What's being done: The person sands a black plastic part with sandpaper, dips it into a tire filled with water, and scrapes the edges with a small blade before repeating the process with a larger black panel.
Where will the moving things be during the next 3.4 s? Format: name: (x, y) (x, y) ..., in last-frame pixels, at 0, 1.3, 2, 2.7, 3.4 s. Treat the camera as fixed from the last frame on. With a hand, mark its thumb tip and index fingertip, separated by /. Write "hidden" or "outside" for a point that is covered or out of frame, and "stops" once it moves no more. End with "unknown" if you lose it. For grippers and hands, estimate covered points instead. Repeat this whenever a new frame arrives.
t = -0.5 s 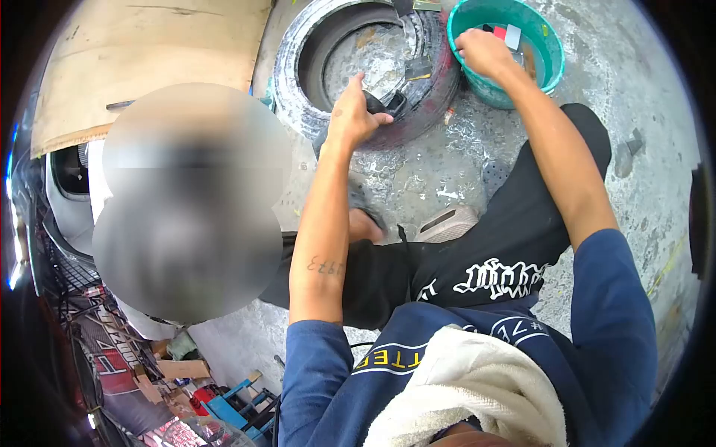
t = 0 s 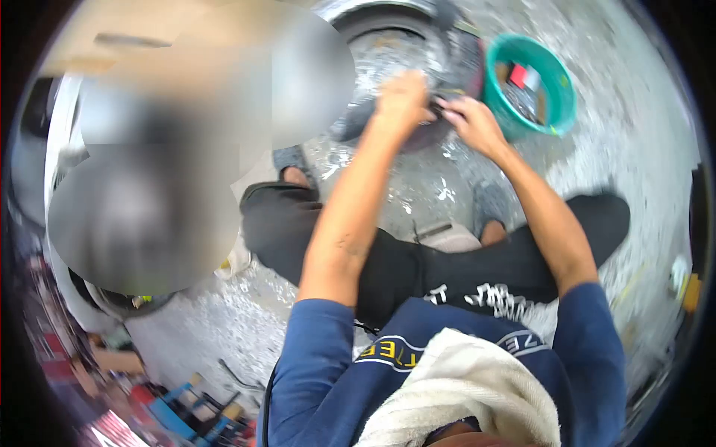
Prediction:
small black plastic part: (436, 106) (451, 108) (441, 97) (441, 97) hidden
large curved black plastic panel: (358, 118) hidden (347, 121) (354, 114) (303, 157)
left hand: (430, 117)/(416, 85) (419, 117)/(400, 85) (322, 112)/(312, 125) (334, 109)/(323, 119) (419, 250)/(419, 190)
right hand: (447, 114)/(441, 102) (459, 117)/(454, 104) (443, 115)/(433, 88) (444, 122)/(438, 87) (454, 2)/outside

